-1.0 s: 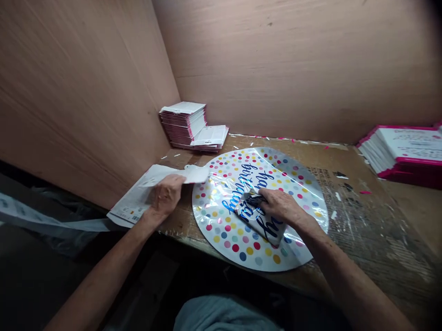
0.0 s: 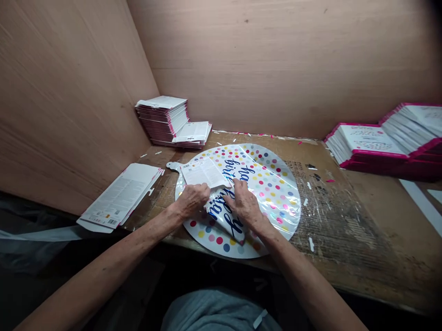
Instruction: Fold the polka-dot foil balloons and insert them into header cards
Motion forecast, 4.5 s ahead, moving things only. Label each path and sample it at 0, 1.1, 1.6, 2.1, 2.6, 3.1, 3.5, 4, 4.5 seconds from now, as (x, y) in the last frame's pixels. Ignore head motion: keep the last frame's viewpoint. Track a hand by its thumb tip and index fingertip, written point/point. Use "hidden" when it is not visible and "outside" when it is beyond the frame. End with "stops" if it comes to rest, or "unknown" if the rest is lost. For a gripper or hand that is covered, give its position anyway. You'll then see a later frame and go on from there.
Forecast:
polka-dot foil birthday balloon: (228, 213) (234, 205) (226, 215) hidden hidden hidden hidden hidden hidden
white and pink header card: (204, 175) (222, 171) (210, 173) (222, 188) (247, 214) (246, 220) (250, 218) (251, 214) (257, 207)
left hand: (204, 194)/(204, 196) (222, 190)/(217, 188) (190, 180)/(230, 182) (211, 186)/(233, 196) (253, 213)/(254, 204) (253, 220)/(253, 206) (257, 220)/(257, 209) (242, 235)/(235, 239) (244, 228)/(233, 224)
right hand: (226, 195)/(231, 183) (243, 198)/(247, 185) (233, 229)/(218, 214) unknown

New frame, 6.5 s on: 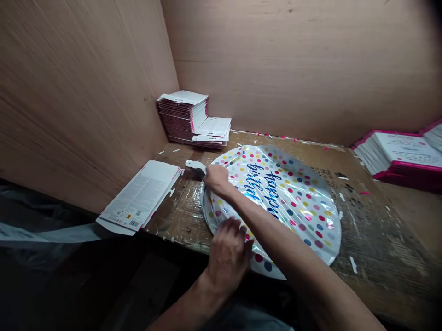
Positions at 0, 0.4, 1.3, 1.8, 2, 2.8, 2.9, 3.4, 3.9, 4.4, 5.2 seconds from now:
polka-dot foil birthday balloon: (271, 200) (274, 205) (284, 202) (304, 202) (296, 197) (285, 175) (283, 176) (297, 180) (270, 211) (241, 210) (226, 196)
left hand: (250, 236)/(252, 230) (220, 178)/(216, 176) (258, 230)/(245, 220) (292, 205)/(277, 229) (276, 189)/(271, 189) (262, 176)/(257, 165) (264, 180)/(259, 169) (270, 182)/(259, 165) (249, 215)/(256, 210) (227, 226)/(232, 218) (206, 207)/(206, 198)
right hand: (201, 179)/(204, 180) (232, 177)/(234, 184) (280, 204)/(280, 192) (316, 256)/(320, 227) (327, 227)/(301, 210) (318, 184)/(322, 177) (308, 189)/(312, 174) (302, 197)/(295, 195) (291, 243)/(286, 203) (264, 223)/(250, 213) (224, 214)/(217, 208)

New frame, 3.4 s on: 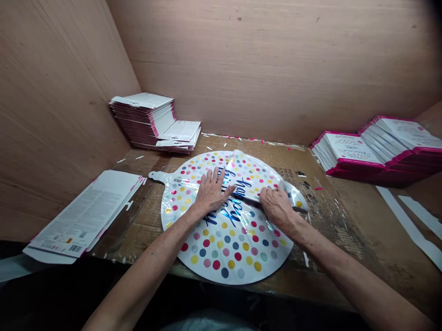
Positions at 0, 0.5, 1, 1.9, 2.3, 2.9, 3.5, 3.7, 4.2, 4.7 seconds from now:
polka-dot foil birthday balloon: (261, 184) (230, 221) (203, 222) (189, 207) (193, 208) (196, 200) (221, 218) (256, 234) (234, 243) (225, 223)
white and pink header card: (85, 213) (85, 213) (85, 213) (85, 213) (85, 213) (85, 213) (150, 204) (179, 200) (202, 196) (196, 189)
left hand: (234, 189)/(225, 171) (208, 226)/(216, 220) (186, 240)/(193, 231) (166, 221)/(168, 210) (168, 222)/(186, 212) (179, 204)/(173, 198) unknown
right hand: (264, 200)/(260, 198) (247, 251)/(240, 212) (224, 232)/(212, 223) (186, 227)/(179, 220) (210, 218)/(203, 218) (192, 193)/(196, 185) (214, 202)/(221, 202) (248, 215)/(247, 213) (225, 220)/(226, 221) (222, 205)/(225, 194)

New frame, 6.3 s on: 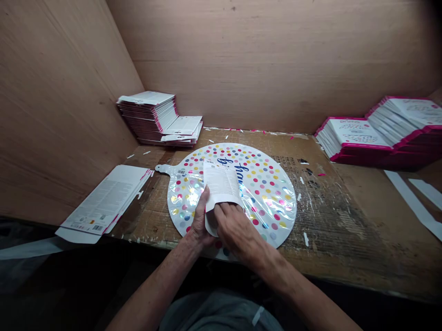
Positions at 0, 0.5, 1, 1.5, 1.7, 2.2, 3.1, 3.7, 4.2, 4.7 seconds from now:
white and pink header card: (221, 187) (239, 219) (241, 219) (238, 216) (239, 219) (242, 211) (205, 179) (198, 149) (182, 127) (182, 127)
left hand: (207, 186)/(230, 191) (248, 216)/(251, 203) (246, 218)/(250, 202) (247, 221)/(248, 215) (244, 288)/(241, 252) (233, 233)/(224, 222) (200, 193)/(197, 193) (186, 155)/(186, 157) (184, 192)/(183, 183) (206, 229)/(201, 209)
right hand: (220, 221)/(210, 209) (257, 249)/(250, 243) (240, 239)/(242, 236) (258, 270)/(253, 251) (258, 268)/(250, 257) (250, 266)/(248, 242) (205, 202)/(211, 207) (197, 201)/(197, 201) (181, 185)/(187, 196) (166, 185)/(167, 185)

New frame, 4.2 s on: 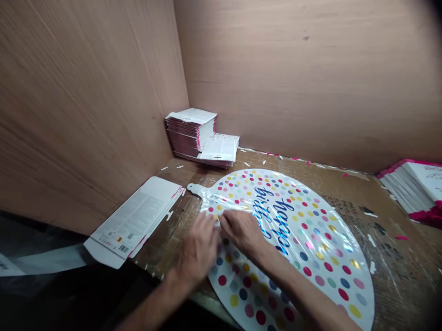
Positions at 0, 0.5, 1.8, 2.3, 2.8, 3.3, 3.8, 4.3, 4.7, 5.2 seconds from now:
polka-dot foil birthday balloon: (285, 241) (286, 248) (302, 247) (315, 260) (311, 249) (303, 200) (299, 206) (317, 226) (268, 253) (240, 231)
left hand: (222, 225)/(220, 212) (244, 282)/(240, 252) (320, 297)/(310, 257) (324, 326)/outside (291, 245)/(284, 229) (265, 209)/(259, 194) (282, 218)/(277, 200) (294, 247)/(294, 214) (236, 255)/(245, 251) (213, 257)/(213, 265)
right hand: (219, 216)/(223, 229) (200, 208)/(200, 208) (323, 237)/(324, 238) (332, 268)/(318, 235) (360, 297)/(328, 270) (352, 223)/(345, 227) (325, 235)/(312, 220) (311, 270)/(306, 264) (300, 304)/(283, 262) (247, 226)/(262, 241)

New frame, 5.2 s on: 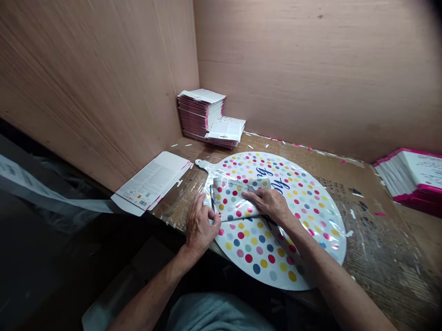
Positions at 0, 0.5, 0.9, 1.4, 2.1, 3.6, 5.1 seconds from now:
polka-dot foil birthday balloon: (238, 199) (234, 203) (238, 211) (243, 199) (236, 193) (263, 230) (263, 220)
white and pink header card: (152, 181) (152, 181) (152, 181) (152, 181) (152, 181) (247, 181) (260, 174)
left hand: (214, 215)/(214, 220) (222, 222)/(221, 200) (218, 208)/(240, 207) (225, 210)/(237, 208) (234, 190)/(227, 187) (237, 200)/(234, 201) (255, 199)/(242, 188)
right hand: (244, 193)/(256, 206) (237, 203)/(245, 193) (247, 234)/(234, 229) (261, 213)/(252, 212) (242, 186)/(246, 179) (259, 210)/(264, 214) (277, 234)/(273, 212)

